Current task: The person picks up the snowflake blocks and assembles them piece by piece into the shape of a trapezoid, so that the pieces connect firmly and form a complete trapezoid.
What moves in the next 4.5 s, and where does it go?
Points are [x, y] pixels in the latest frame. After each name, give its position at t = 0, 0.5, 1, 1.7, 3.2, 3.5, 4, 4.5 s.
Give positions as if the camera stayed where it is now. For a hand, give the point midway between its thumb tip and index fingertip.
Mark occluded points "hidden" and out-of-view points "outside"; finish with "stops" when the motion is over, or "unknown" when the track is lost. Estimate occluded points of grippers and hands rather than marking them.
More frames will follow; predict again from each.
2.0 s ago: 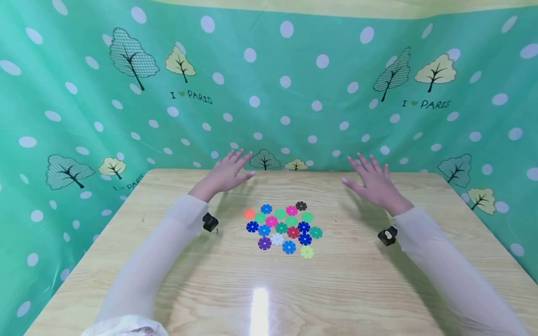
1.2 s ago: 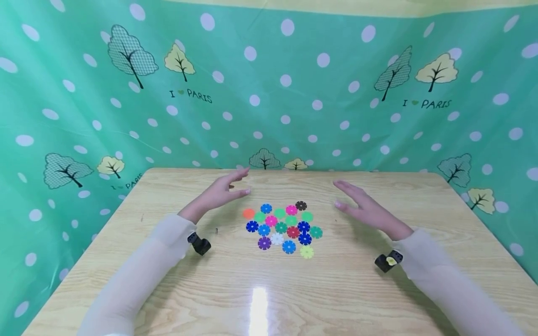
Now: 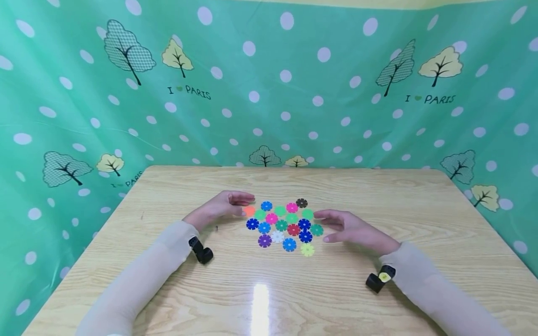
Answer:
orange snowflake block: [249, 211] [249, 211] [249, 212] [249, 212] [248, 209] [249, 203] [254, 197] [270, 198]
teal green snowflake block: [317, 230] [317, 230] [317, 229] [317, 230] [318, 225] [319, 220] [314, 211] [309, 204]
left hand: [245, 206] [246, 209] [246, 210] [245, 211] [246, 209] [246, 203] [249, 195] [264, 196]
right hand: [317, 228] [315, 229] [315, 229] [314, 231] [316, 225] [319, 221] [315, 212] [311, 205]

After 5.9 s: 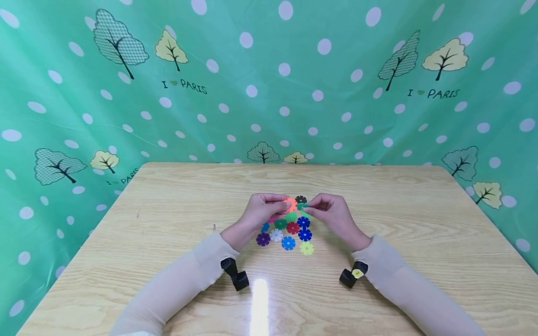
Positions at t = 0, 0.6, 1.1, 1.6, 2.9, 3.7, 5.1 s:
orange snowflake block: [289, 204] [290, 207] [294, 207] [300, 209] [300, 210] [301, 209] [298, 205]
dark blue snowflake block: [250, 223] [250, 223] [250, 223] [250, 223] [251, 223] [246, 218] [284, 204]
left hand: [286, 202] [287, 205] [284, 203] [252, 213] [245, 223] [244, 219] [279, 203]

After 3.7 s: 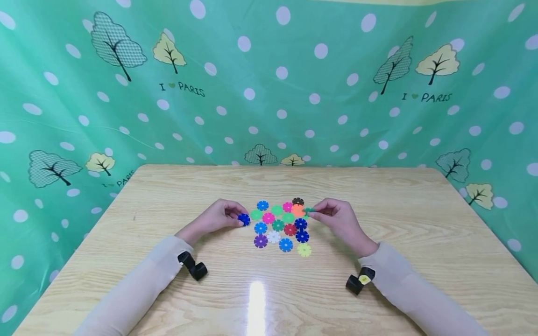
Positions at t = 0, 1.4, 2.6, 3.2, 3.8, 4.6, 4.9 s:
orange snowflake block: [298, 211] [295, 207] [298, 209] [302, 208] [306, 217] stops
dark blue snowflake block: [244, 219] [282, 206] [288, 206] [292, 207] [296, 212] stops
left hand: [241, 221] [277, 205] [286, 207] [288, 207] [290, 209] [252, 212] [253, 214]
right hand: [309, 214] [307, 208] [308, 211] [303, 205] [299, 210] stops

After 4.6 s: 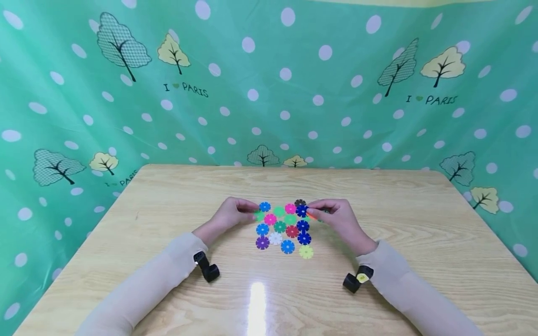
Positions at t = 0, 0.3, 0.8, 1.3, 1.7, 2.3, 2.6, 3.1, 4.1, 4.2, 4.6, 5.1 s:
light green snowflake block: [260, 217] [260, 216] [257, 217] [256, 214] [270, 209] [291, 206] [293, 207] [296, 209] stops
left hand: [254, 213] [255, 215] [255, 217] [254, 214] [266, 207] [287, 204] [289, 205] [292, 206] [276, 210] [269, 213] [258, 226] [258, 229]

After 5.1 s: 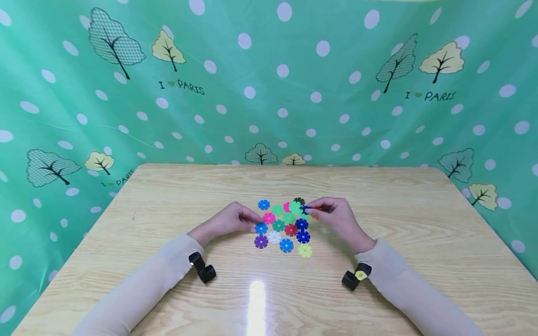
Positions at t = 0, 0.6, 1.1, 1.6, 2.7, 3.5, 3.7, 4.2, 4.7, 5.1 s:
sky blue snowflake block: [261, 229] [261, 229] [261, 229] [261, 229] [259, 225] [272, 207] [278, 202] [284, 203] [289, 201] [290, 201]
left hand: [256, 228] [256, 228] [256, 229] [258, 229] [257, 228] [269, 207] [273, 203] [281, 204] [286, 202] [288, 202]

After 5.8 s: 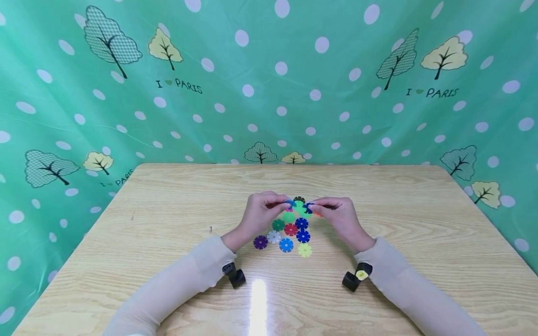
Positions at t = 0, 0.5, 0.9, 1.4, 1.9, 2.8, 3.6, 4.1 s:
orange snowflake block: [318, 215] [318, 214] [319, 222] [320, 232] stops
teal green snowflake block: hidden hidden [325, 223] [327, 238] [329, 239] [326, 241] stops
dark blue snowflake block: [308, 208] [308, 207] [308, 211] [313, 223] stops
light green snowflake block: [299, 207] [300, 205] [298, 209] [306, 218] [308, 214] stops
sky blue snowflake block: [291, 203] [291, 201] [291, 202] [297, 209] [300, 207] stops
left hand: [288, 204] [288, 200] [285, 199] [291, 204] [269, 197] [261, 202] [255, 203] [267, 204]

